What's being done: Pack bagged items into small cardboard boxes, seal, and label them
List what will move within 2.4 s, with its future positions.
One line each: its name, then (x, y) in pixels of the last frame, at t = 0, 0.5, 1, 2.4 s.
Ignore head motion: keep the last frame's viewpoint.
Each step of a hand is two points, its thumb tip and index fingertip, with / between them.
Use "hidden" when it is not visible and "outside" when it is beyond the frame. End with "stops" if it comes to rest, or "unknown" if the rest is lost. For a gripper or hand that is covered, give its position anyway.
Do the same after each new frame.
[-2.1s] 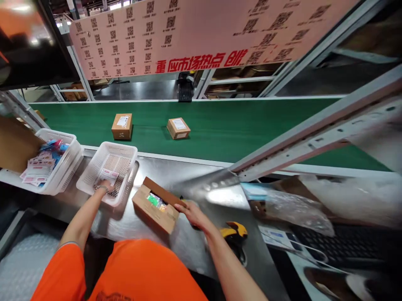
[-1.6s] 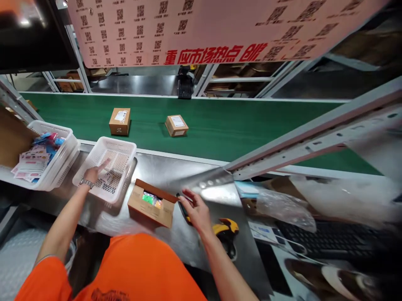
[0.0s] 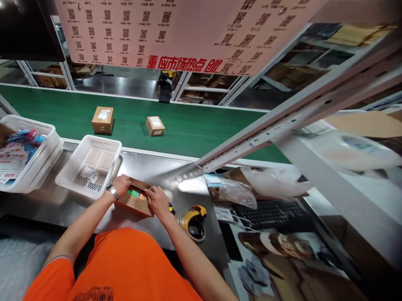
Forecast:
yellow tape dispenser: (195, 222) (195, 222) (195, 222) (158, 189)
left hand: (129, 186)/(129, 190) (129, 187)/(130, 192) (116, 186)/(120, 179) (128, 195)/(136, 189)
right hand: (147, 192)/(144, 193) (146, 192)/(142, 191) (144, 208)/(143, 199) (170, 186)/(161, 183)

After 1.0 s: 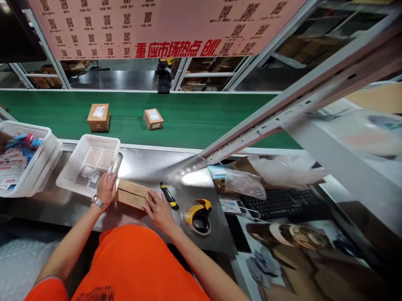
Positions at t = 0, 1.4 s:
yellow tape dispenser: (199, 217) (158, 185)
left hand: (116, 184)/(119, 178) (130, 193)/(137, 185)
right hand: (146, 204)/(144, 196) (170, 182)/(162, 179)

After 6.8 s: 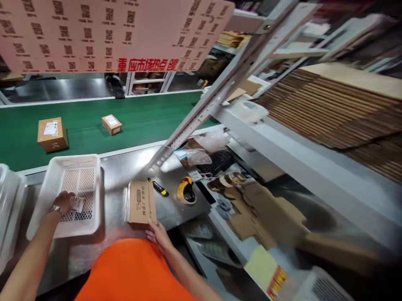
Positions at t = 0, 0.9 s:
printed small cardboard box: (141, 203) (141, 183)
white shipping label: (77, 203) (135, 200)
left hand: (70, 207)/(74, 198) (142, 203)/(139, 206)

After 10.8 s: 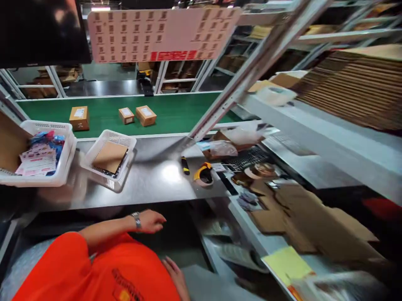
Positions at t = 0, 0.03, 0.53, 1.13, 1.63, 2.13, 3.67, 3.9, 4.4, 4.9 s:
plain folding cardboard box: (111, 156) (111, 156) (116, 148) (124, 137) (179, 175) (168, 168) (165, 166) (162, 169) stops
yellow tape dispenser: (203, 175) (203, 175) (203, 175) (203, 175) (203, 175) (203, 175) (203, 175) (203, 175) (209, 177) (184, 165)
left hand: (162, 226)/(167, 223) (154, 214)/(159, 210) unknown
right hand: (164, 257)/(165, 258) (165, 254)/(165, 255) (168, 222)/(170, 224) (180, 183)/(179, 181) (182, 170)/(178, 172) (175, 171)/(171, 166) (171, 164)/(168, 167) (172, 169)/(168, 168) (197, 175)/(208, 173) (193, 159)/(185, 161)

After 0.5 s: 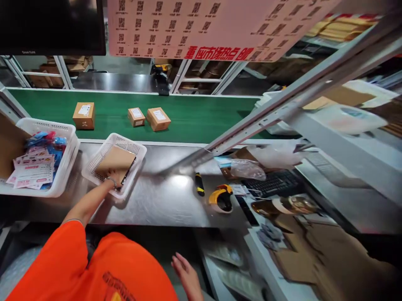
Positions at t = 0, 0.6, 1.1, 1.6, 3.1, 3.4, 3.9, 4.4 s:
plain folding cardboard box: (121, 162) (132, 151) (195, 205) (182, 195) (178, 191) (174, 193) stops
yellow tape dispenser: (221, 199) (221, 199) (221, 199) (221, 199) (221, 199) (221, 199) (226, 202) (200, 189)
right hand: (175, 257)/(175, 256) (194, 211)/(191, 204) (197, 195)/(191, 193) (189, 197)/(183, 186) (185, 186)/(180, 187) (185, 191)/(179, 187) (213, 198)/(226, 196) (214, 186)/(202, 184)

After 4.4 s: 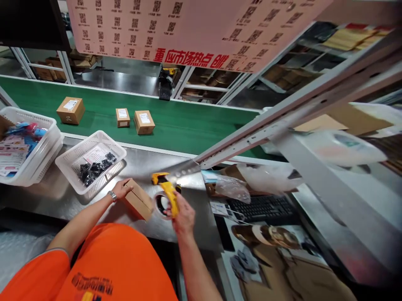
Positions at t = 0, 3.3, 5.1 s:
plain folding cardboard box: (138, 199) (136, 193) (140, 181)
bagged black items: (96, 169) (96, 169) (108, 187)
pink and white paper slips: (97, 153) (97, 153) (101, 166)
left hand: (133, 187)/(133, 181) (124, 204)/(124, 188) (95, 165)/(96, 166)
right hand: (175, 195)/(169, 191) (157, 191)/(156, 189) (113, 170)/(112, 164)

